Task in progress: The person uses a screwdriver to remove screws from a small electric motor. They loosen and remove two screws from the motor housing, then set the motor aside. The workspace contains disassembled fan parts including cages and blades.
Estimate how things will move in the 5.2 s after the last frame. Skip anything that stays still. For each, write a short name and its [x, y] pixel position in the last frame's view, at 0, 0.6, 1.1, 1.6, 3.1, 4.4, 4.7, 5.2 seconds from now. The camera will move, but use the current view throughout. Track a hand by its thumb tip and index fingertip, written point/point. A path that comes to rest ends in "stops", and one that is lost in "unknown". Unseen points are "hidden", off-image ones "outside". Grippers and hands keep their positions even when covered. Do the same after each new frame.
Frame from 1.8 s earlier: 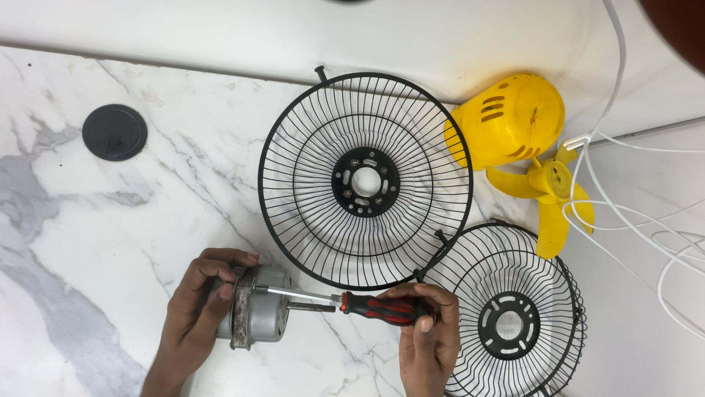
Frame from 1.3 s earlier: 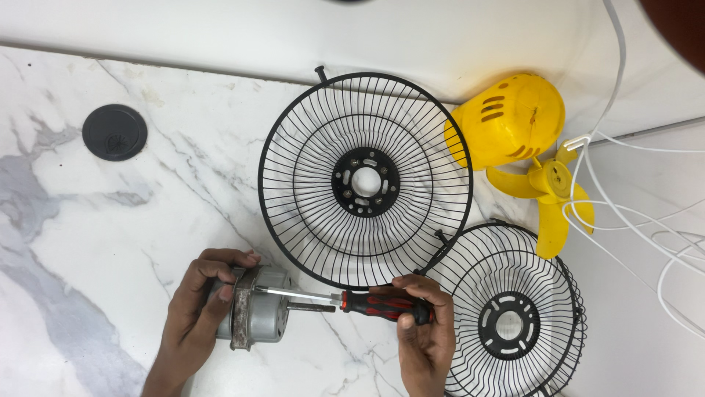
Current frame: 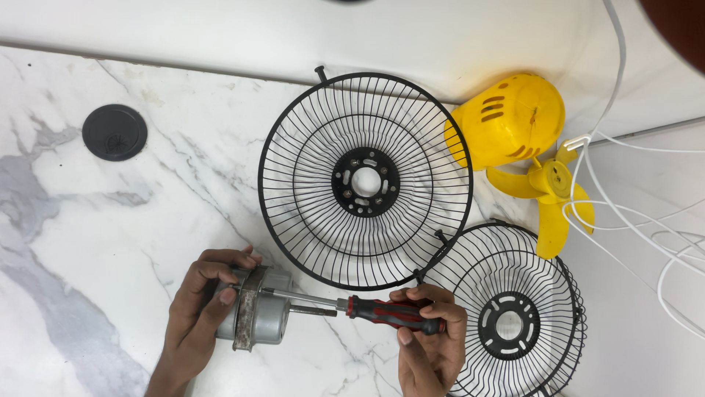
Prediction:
right hand: [403, 328]/[423, 308] [437, 320]/[431, 294] [423, 321]/[428, 303] [415, 323]/[428, 293] [424, 304]/[432, 281] [420, 322]/[433, 305] [433, 312]/[430, 288] [436, 303]/[434, 289]

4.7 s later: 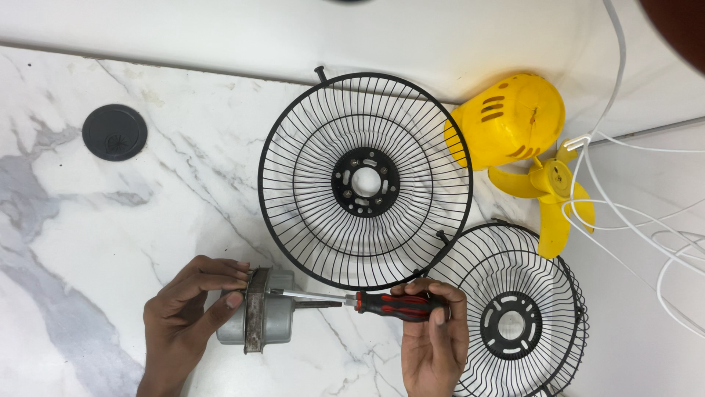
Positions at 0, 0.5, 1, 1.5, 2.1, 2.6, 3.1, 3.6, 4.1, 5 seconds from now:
red and black screwdriver: [365, 302] [363, 309] [365, 302] [364, 300] [362, 304] [362, 304] [381, 312] [396, 365] [324, 335] [365, 317]
long metal screw: hidden hidden hidden hidden hidden hidden [267, 291] [269, 292] [275, 300] [324, 293]
left hand: [240, 297]/[241, 283] [240, 298]/[240, 285] [240, 298]/[240, 285] [238, 298]/[239, 284] [238, 298]/[240, 286] [240, 298]/[240, 285] [236, 291]/[235, 282] [232, 292]/[233, 283] [227, 285]/[233, 281] [209, 312]/[205, 303]
right hand: [432, 313]/[429, 289] [434, 304]/[432, 290] [437, 312]/[431, 294] [418, 322]/[427, 299] [417, 325]/[435, 293] [417, 315]/[424, 306] [447, 317]/[456, 305] [424, 324]/[427, 314] [289, 309]/[298, 286] [337, 299]/[341, 295]

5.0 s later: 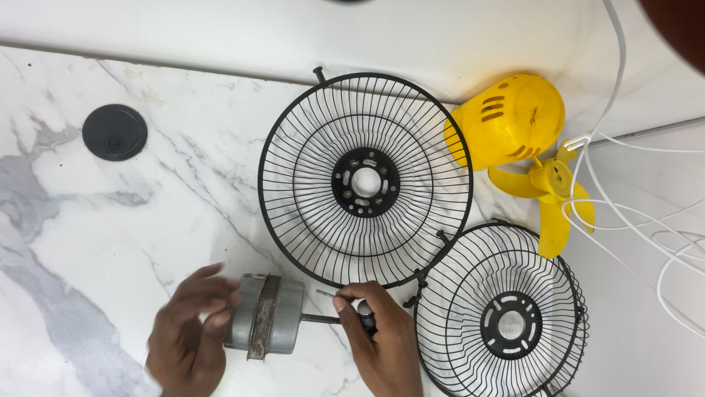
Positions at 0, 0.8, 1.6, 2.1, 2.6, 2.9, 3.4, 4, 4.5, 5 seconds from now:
gray metal fan motor: [264, 315] [257, 315] [257, 315] [262, 316] [261, 312] [259, 310] [253, 317] [253, 300] [253, 294] [261, 291]
red and black screwdriver: [367, 318] [387, 318] [414, 318] [414, 381] [417, 373] [401, 363] [381, 330] [383, 335] [398, 359] [396, 377]
long metal screw: [326, 293] hidden [373, 294] stops
left hand: [212, 312]/[208, 302] [326, 339]/[324, 320] [359, 344]/[362, 320] [257, 356]/[263, 285] [262, 356]/[249, 273] [261, 352]/[240, 265] [258, 337]/[256, 268] [246, 311]/[255, 261] [259, 330]/[249, 254] [262, 329]/[254, 242]
right hand: [339, 299]/[343, 296] [365, 304]/[374, 304] [389, 295]/[395, 296] [391, 347]/[397, 346] [389, 371]/[395, 362] [339, 368]/[335, 357] [309, 326]/[293, 302] [333, 351]/[322, 338] [382, 375]/[392, 376] [427, 388]/[460, 384]

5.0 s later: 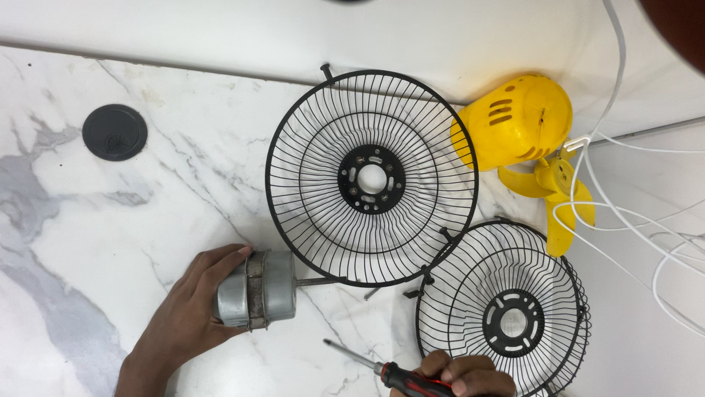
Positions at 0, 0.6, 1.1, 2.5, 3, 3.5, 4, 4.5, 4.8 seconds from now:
red and black screwdriver: [391, 375] [351, 303] [391, 283] [432, 297] [404, 292] [378, 276] [375, 277] [373, 278] [339, 307]
black wire fan cage: [371, 179] [371, 179] [371, 179] [318, 181] [185, 164] [127, 151] [47, 176] [60, 172] [60, 172]
left hand: [258, 329]/[250, 242] [268, 324]/[249, 252] [268, 342]/[243, 261] [275, 301]/[279, 281] [195, 267]/[207, 264] [167, 248]/[183, 233] [156, 260]/[127, 234] [245, 324]/[228, 246] [249, 342]/[251, 261]
right hand: [422, 385]/[455, 381] [379, 339]/[371, 295] [388, 310]/[409, 290] [435, 327]/[450, 310] [403, 320]/[422, 302] [379, 301]/[404, 283] [377, 302]/[402, 283] [374, 304]/[398, 285] [350, 333]/[371, 304]

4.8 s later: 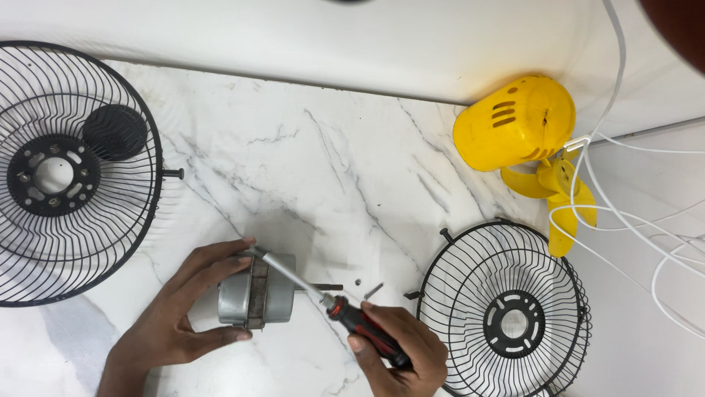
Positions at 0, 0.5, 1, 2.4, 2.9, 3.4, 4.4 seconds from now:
gray metal fan motor: [257, 290] [261, 269] [271, 243] [272, 239] stops
red and black screwdriver: [338, 309] [344, 316] [355, 310] [363, 290] [364, 290] [370, 280] [368, 279]
left hand: [247, 344]/[249, 263] [253, 309]/[252, 255] [249, 278]/[240, 263] [255, 272]/[249, 262] stops
right hand: [349, 335]/[370, 305] [360, 338]/[369, 307] [368, 332]/[379, 303] [376, 308]/[385, 281] [390, 305]/[407, 280] [411, 285]/[427, 263] [419, 294]/[436, 265]

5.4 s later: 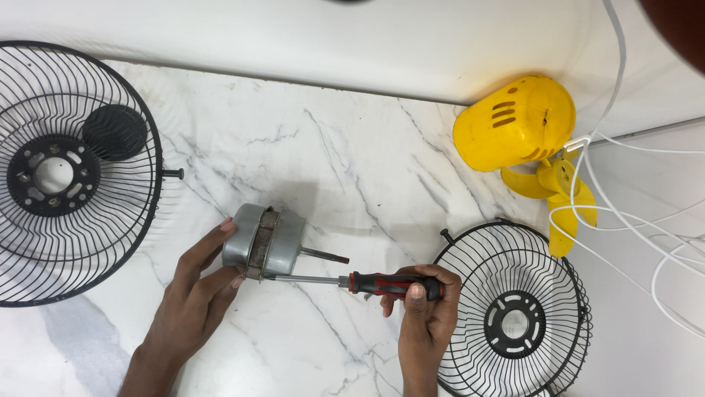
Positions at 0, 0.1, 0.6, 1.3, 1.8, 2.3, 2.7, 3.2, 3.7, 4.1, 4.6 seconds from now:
gray metal fan motor: [263, 241] [262, 242] [260, 237] [213, 235] [218, 236] [218, 234] stops
red and black screwdriver: [357, 282] [354, 282] [350, 281] [309, 274] [315, 274] [320, 274] [320, 274] [315, 274] [327, 272] stops
left hand: [244, 281]/[236, 268] [244, 281]/[234, 269] [266, 287]/[241, 244] [239, 270]/[203, 225] [198, 272]/[188, 254] [199, 275]/[193, 262] [201, 279]/[194, 263] [198, 276]/[191, 263] [206, 276]/[203, 267] stops
right hand: [416, 283]/[419, 272] [413, 284]/[419, 270] [405, 289]/[413, 268] [366, 268]/[374, 259] [371, 265]/[377, 258] [373, 277]/[380, 258] [371, 278]/[384, 258] [369, 277]/[379, 263] [379, 278]/[392, 256] [380, 265]/[390, 250] [386, 263]/[389, 251]

